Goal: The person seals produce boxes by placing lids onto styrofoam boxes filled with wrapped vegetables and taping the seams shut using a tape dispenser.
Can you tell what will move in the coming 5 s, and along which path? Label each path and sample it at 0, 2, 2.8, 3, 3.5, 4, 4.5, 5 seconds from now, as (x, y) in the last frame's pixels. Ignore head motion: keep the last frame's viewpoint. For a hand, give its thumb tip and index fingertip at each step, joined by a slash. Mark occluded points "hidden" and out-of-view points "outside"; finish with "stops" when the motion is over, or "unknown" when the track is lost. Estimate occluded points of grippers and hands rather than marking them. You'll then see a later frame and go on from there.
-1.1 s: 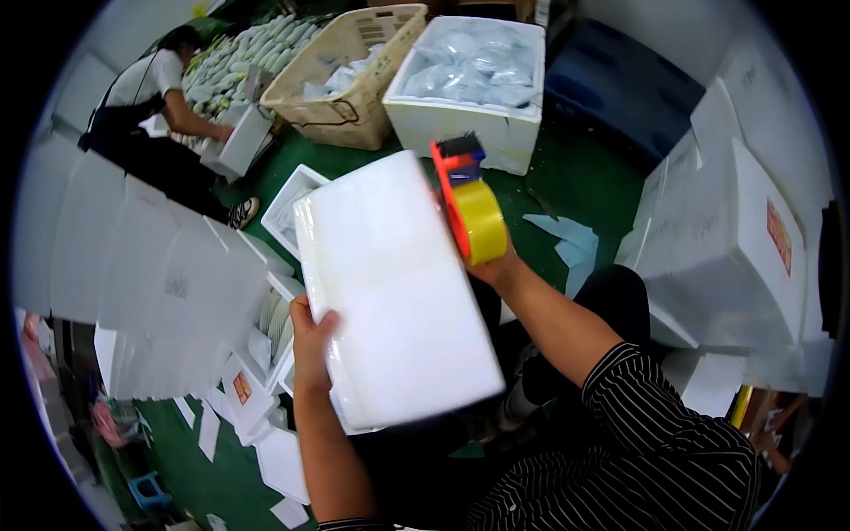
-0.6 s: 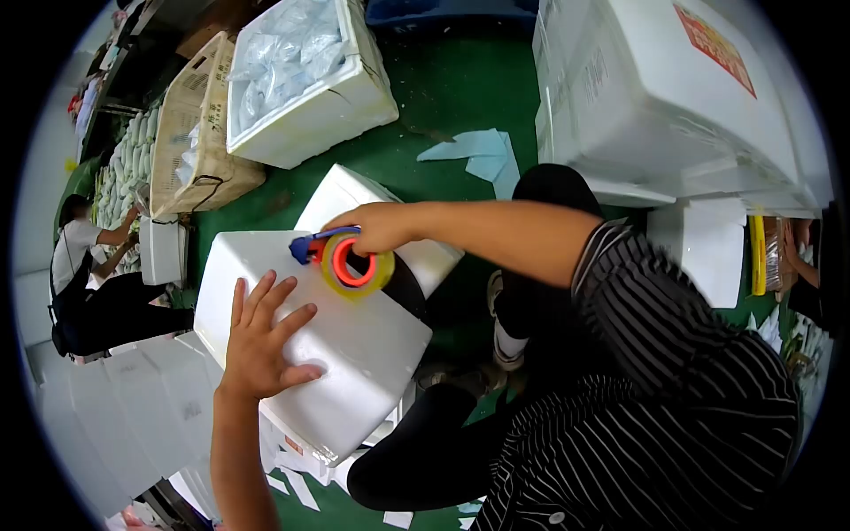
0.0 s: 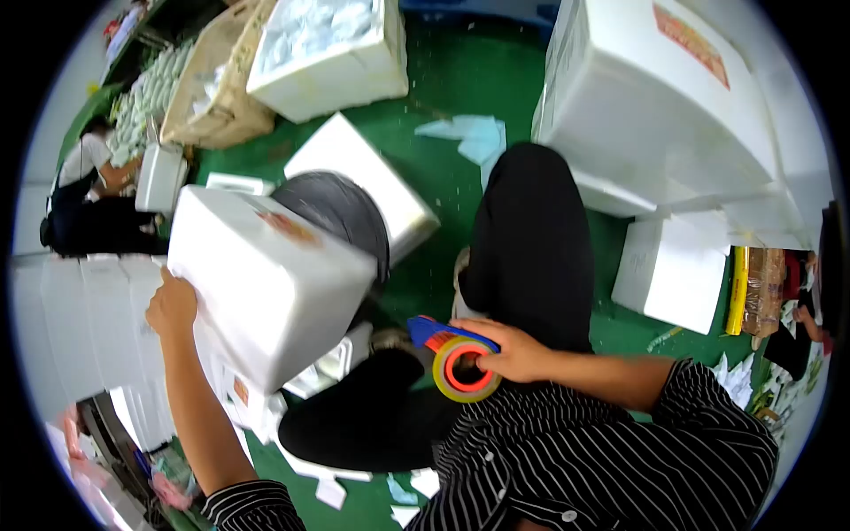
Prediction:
orange and blue tape dispenser with yellow tape: (458, 361) (417, 250) (778, 252) (768, 248) (457, 301) (443, 274) (451, 308) (449, 294)
taped styrofoam box with lid: (266, 281) (332, 287) (751, 60) hidden (670, 60) stops
styrofoam box of wrapped vegetables: (239, 186) (239, 186) (239, 186) (239, 186) (239, 186) (227, 178) (184, 209) (264, 297)
left hand: (185, 265)/(171, 259) (115, 326)/(116, 311) (604, 74)/(582, 38) (635, 62)/(587, 3) (224, 271)/(216, 265) (247, 238)/(234, 232) (197, 281)/(170, 267) (323, 384)/(272, 376)
right hand: (477, 363)/(456, 322) (415, 275)/(390, 240) (804, 226)/(794, 176) (779, 205)/(763, 148) (416, 302)/(408, 285) (404, 294)/(400, 309) (414, 318)/(398, 332) (438, 313)/(424, 324)

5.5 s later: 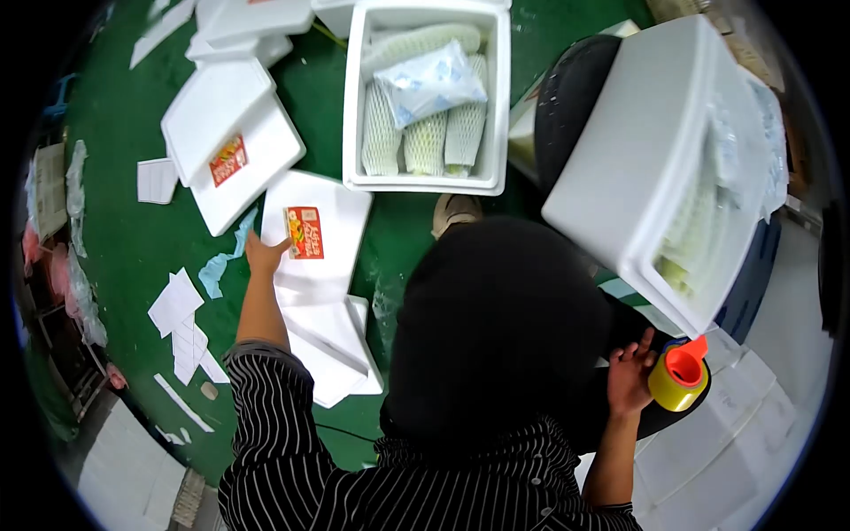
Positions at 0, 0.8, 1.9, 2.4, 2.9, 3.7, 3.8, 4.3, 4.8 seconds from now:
orange and blue tape dispenser with yellow tape: (680, 373) (678, 403) (678, 317) (758, 273) (693, 372) (660, 406) (657, 404) (621, 435) (615, 406)
styrofoam box of wrapped vegetables: (657, 179) (657, 179) (657, 179) (670, 184) (676, 167) (681, 172) (685, 168) (678, 193) (674, 190)
styrofoam lid with red label: (313, 236) (92, 232) (754, 224) (786, 240) (779, 243) (777, 264) (776, 259) (774, 276) (766, 257)
left hand: (286, 243)/(252, 231) (71, 311)/(41, 309) (746, 276)/(778, 238) (717, 311)/(749, 249) (714, 286)/(753, 248) (734, 292)/(750, 258) (729, 293)/(744, 256) (785, 262)/(781, 232) (735, 288)/(760, 265)
right hand: (665, 364)/(647, 369) (668, 393)/(648, 396) (676, 334)/(682, 311) (755, 288)/(760, 267) (682, 381)/(708, 346) (645, 418)/(670, 386) (641, 419)/(667, 385) (605, 446)/(638, 410) (623, 398)/(645, 355)

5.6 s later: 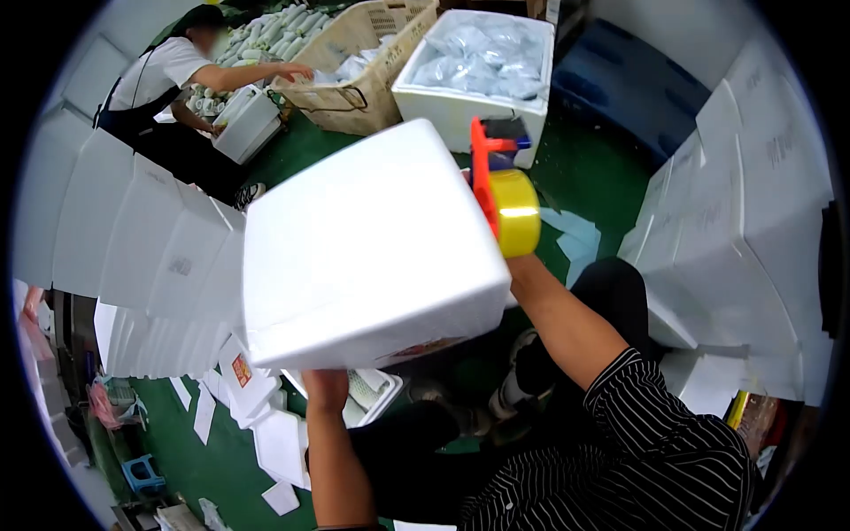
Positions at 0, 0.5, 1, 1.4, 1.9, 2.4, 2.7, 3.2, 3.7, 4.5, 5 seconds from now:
orange and blue tape dispenser with yellow tape: (505, 195) (546, 241) (573, 406) (486, 444) (541, 234) (443, 211) (525, 214) (563, 385) (492, 425) (516, 285) (699, 386)
styrofoam box of wrapped vegetables: (372, 246) (503, 290) (404, 257) (389, 272) (344, 254) (389, 282) (448, 280) (437, 301) (403, 297) (396, 282) (766, 214)
styrofoam lid with red label: (418, 349) (444, 299) (465, 257) (466, 296) (412, 344) (301, 290) (348, 290) (421, 291) (487, 290) (754, 265) hidden
left hand: (295, 342)/(314, 318) (460, 292)/(468, 221) (327, 146)/(304, 149) (307, 324)/(287, 278) (257, 309)/(274, 290) (306, 300)/(309, 282) (455, 297)/(470, 241) (441, 227)/(424, 184) (342, 328)/(325, 291) (296, 320)/(257, 330) unknown
right hand: (495, 201)/(470, 182) (556, 255)/(559, 215) (591, 411)/(577, 367) (498, 433)/(472, 400) (527, 246)/(493, 227) (469, 216)/(451, 202) (539, 224)/(539, 193) (576, 393)/(569, 351) (509, 425)/(490, 387) (516, 303)/(497, 292) unknown

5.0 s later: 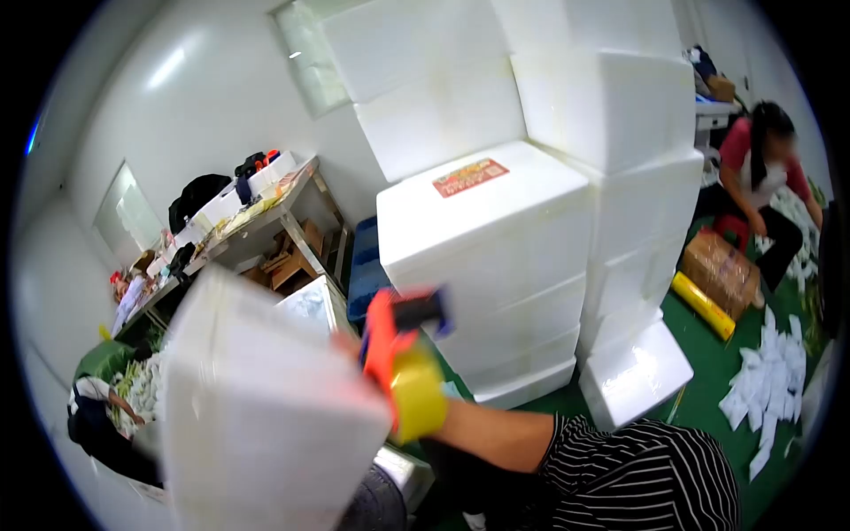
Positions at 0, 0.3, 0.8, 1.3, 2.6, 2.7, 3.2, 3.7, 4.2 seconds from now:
orange and blue tape dispenser with yellow tape: (453, 436) (558, 370) (426, 488) (399, 465) (417, 488) (412, 495) (410, 503) (414, 492) (420, 498)
styrofoam box of wrapped vegetables: (358, 351) (425, 166) (403, 274) hidden hidden hidden hidden hidden hidden
styrofoam lid with red label: (365, 220) (389, 83) hidden hidden hidden hidden hidden hidden hidden
styrofoam box of net-wrapped gourds: (254, 478) (254, 478) (254, 478) (275, 479) (325, 512) stops

